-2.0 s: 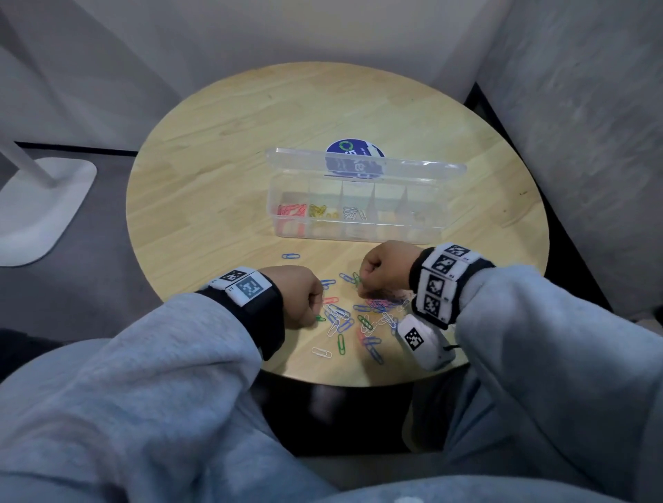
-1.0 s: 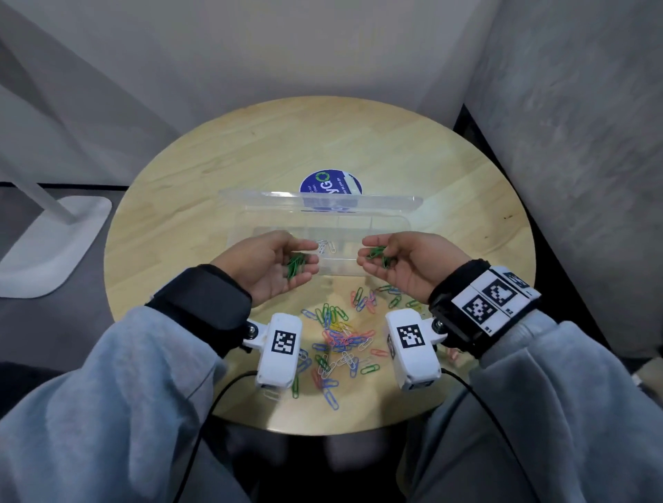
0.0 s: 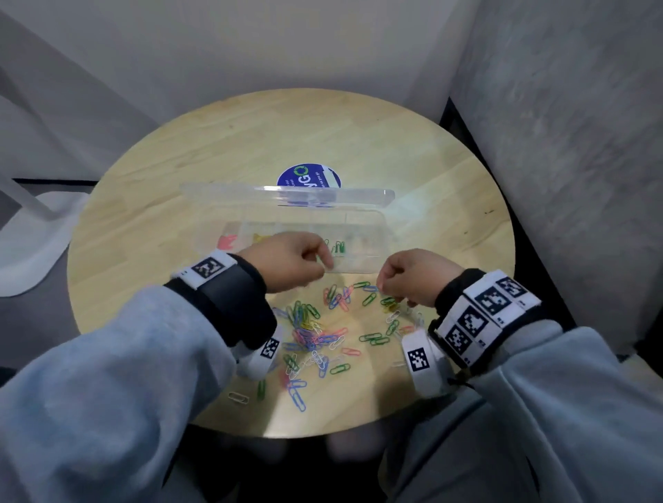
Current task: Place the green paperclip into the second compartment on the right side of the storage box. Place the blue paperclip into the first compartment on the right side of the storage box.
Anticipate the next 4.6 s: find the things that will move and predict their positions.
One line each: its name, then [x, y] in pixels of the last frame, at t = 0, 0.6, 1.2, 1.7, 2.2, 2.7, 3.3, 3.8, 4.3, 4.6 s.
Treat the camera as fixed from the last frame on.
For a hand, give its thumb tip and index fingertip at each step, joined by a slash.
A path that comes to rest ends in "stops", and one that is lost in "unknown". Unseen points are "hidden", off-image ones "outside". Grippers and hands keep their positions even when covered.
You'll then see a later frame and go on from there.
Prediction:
bunch of blue paperclips: hidden hidden hidden hidden hidden hidden [289, 314] [268, 300] hidden hidden
left hand: [319, 265]/[334, 266] [329, 298]/[338, 293] [330, 307]/[329, 308] [279, 292]/[305, 295] [305, 341]/[316, 328] [302, 341]/[307, 339] [285, 304]/[282, 299] [291, 285]/[280, 288] [251, 310]/[259, 303] [239, 321]/[245, 307]
right hand: [384, 284]/[381, 290] [386, 295]/[372, 286] [381, 310]/[381, 312] [368, 303]/[368, 303] [356, 296]/[348, 294] [346, 297]/[354, 296] [347, 310]/[342, 307] [341, 319]/[345, 322] [353, 290]/[336, 294] [337, 315]/[333, 314]

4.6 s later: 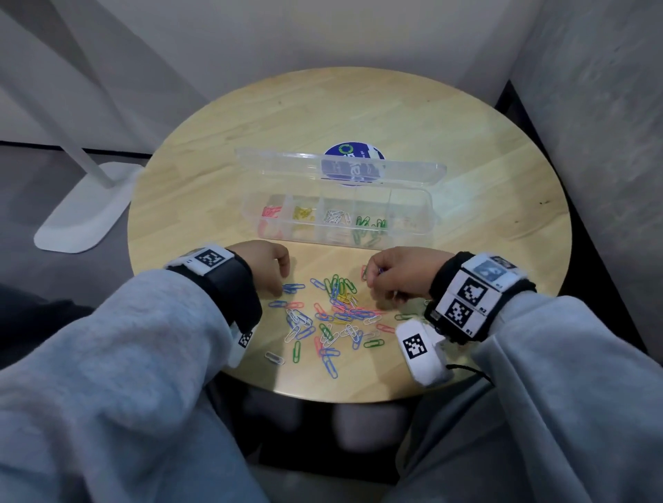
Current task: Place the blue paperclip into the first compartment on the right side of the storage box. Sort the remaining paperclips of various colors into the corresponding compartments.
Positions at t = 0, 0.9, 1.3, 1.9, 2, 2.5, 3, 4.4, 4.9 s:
bunch of blue paperclips: hidden [304, 271] [295, 227] [357, 223] [377, 215] [398, 223] stops
bunch of blue paperclips: [385, 270] [376, 277] [395, 259] [408, 223] stops
left hand: [278, 287]/[284, 274] [303, 269]/[297, 275] [296, 220]/[297, 221] [370, 212]/[374, 212] [388, 205]/[391, 203] [413, 201]/[424, 193] [364, 265]/[359, 261] [398, 288]/[406, 281] [400, 290]/[403, 290]
right hand: [375, 291]/[372, 287] [368, 272]/[374, 272] [384, 251]/[381, 240] [431, 207]/[416, 203] [433, 201]/[414, 202] [444, 236]/[436, 245] [444, 288]/[423, 276] [456, 256]/[450, 266] [448, 281]/[433, 273]

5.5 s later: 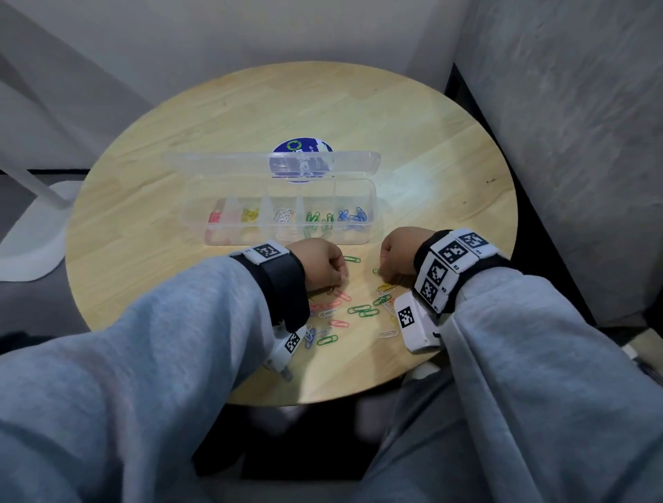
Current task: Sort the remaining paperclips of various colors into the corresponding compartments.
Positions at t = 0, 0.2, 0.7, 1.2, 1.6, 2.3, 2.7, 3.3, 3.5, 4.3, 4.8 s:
bunch of green paperclips: hidden hidden [347, 273] hidden hidden [304, 255] [287, 273] [336, 337] hidden hidden hidden
bunch of green paperclips: hidden [379, 260] hidden hidden hidden hidden [353, 260] [377, 267] [371, 243] [351, 214] [357, 206]
left hand: [345, 274]/[346, 275] [346, 272]/[345, 274] [359, 260]/[361, 259] [372, 310]/[365, 296] [355, 305]/[351, 303] [311, 250]/[308, 244] [317, 272]/[315, 271] [326, 334]/[335, 330] [325, 330]/[333, 326] [320, 327]/[327, 320] [323, 336]/[325, 330]
right hand: [384, 275]/[390, 272] [383, 265]/[388, 262] [407, 251]/[397, 261] [394, 298]/[381, 294] [379, 296]/[377, 290] [366, 256]/[362, 257] [361, 264]/[350, 258] [358, 270]/[362, 270] [352, 244]/[351, 237] [334, 208]/[326, 204] [350, 199]/[333, 197]

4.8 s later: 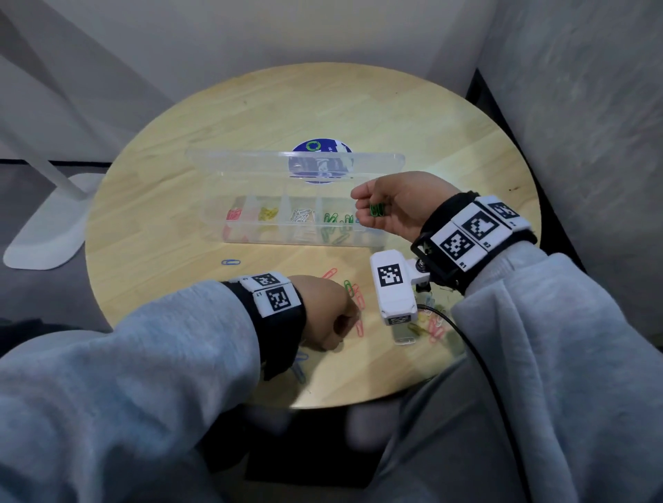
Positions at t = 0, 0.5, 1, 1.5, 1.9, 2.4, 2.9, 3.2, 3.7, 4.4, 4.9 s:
bunch of green paperclips: hidden [315, 216] [335, 217] stops
bunch of green paperclips: [378, 209] [345, 216] stops
bunch of white paperclips: hidden hidden hidden hidden [420, 292] [424, 275] [428, 256] [445, 245] [492, 285] hidden hidden
left hand: [339, 340]/[341, 334] [324, 210]/[312, 209] [344, 191]/[351, 182] [391, 299]/[413, 297] [397, 302]/[398, 296] [384, 302]/[391, 299] [411, 328]/[410, 324] [412, 339]/[410, 334] [377, 273]/[397, 272] [402, 292]/[387, 286] [383, 265]/[389, 265]
right hand: [373, 203]/[357, 200] [368, 195]/[346, 187] [439, 245]/[430, 251] [449, 298]/[419, 282] [422, 299]/[420, 286] [428, 285]/[421, 285] [437, 257]/[437, 257] [445, 233]/[445, 234] [476, 270]/[473, 266] [443, 316]/[469, 318] [429, 293]/[443, 299]

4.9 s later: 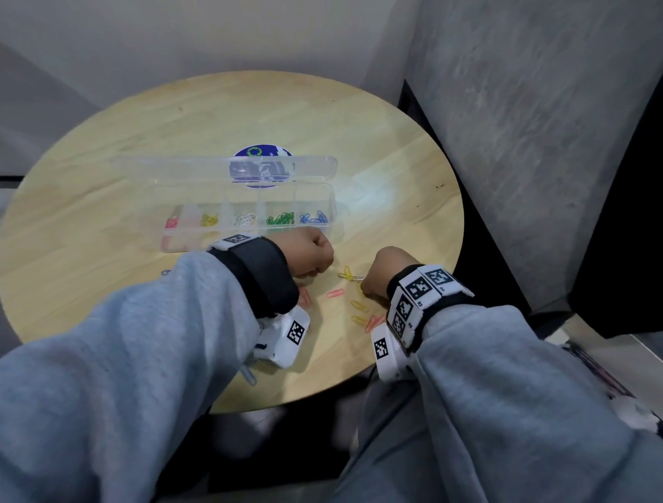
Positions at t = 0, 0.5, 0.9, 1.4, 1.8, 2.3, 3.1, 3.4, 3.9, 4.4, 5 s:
bunch of white paperclips: hidden hidden hidden hidden [266, 242] [242, 234] [260, 300] [266, 323] hidden hidden [240, 220]
bunch of white paperclips: hidden [379, 261] [370, 255] [359, 246] [348, 239] [334, 237] hidden hidden hidden [247, 220] [247, 220]
left hand: [324, 262]/[329, 261] [289, 269]/[288, 275] [283, 284]/[298, 280] [287, 287]/[284, 277] [269, 188]/[293, 225] [251, 213]/[265, 212] [253, 332]/[267, 324] [257, 325]/[274, 323] [255, 300]/[257, 296] [214, 202]/[205, 198] [230, 192]/[238, 181]
right hand: [370, 284]/[381, 288] [374, 255]/[369, 259] [361, 267]/[365, 269] [348, 278]/[358, 280] [341, 232]/[327, 230] [335, 232]/[313, 228] [298, 313]/[299, 307] [302, 308]/[297, 309] [301, 268]/[301, 263] [247, 206]/[236, 199] [299, 204]/[281, 193]

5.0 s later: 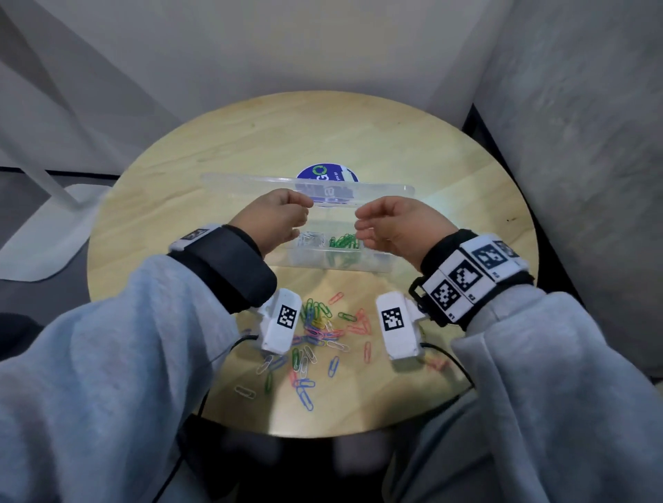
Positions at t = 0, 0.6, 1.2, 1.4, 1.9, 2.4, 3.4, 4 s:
bunch of pink paperclips: [359, 323] [359, 323] [359, 323] [365, 325] [363, 329] [369, 326] [364, 315] [342, 288]
bunch of pink paperclips: hidden hidden [438, 365] [438, 365] [424, 353] [413, 346] hidden [430, 321]
left hand: [303, 214]/[314, 205] [370, 327]/[362, 304] [373, 357]/[361, 307] [366, 346]/[358, 304] [354, 328]/[373, 317] [370, 341]/[375, 328] [365, 316]/[360, 308] [345, 301]/[350, 294]
right hand: [371, 232]/[356, 221] [414, 320]/[410, 312] [436, 338]/[431, 315] [451, 365]/[436, 340] [426, 342]/[435, 345] [416, 342]/[405, 334] [408, 317]/[408, 323] [413, 303]/[408, 305]

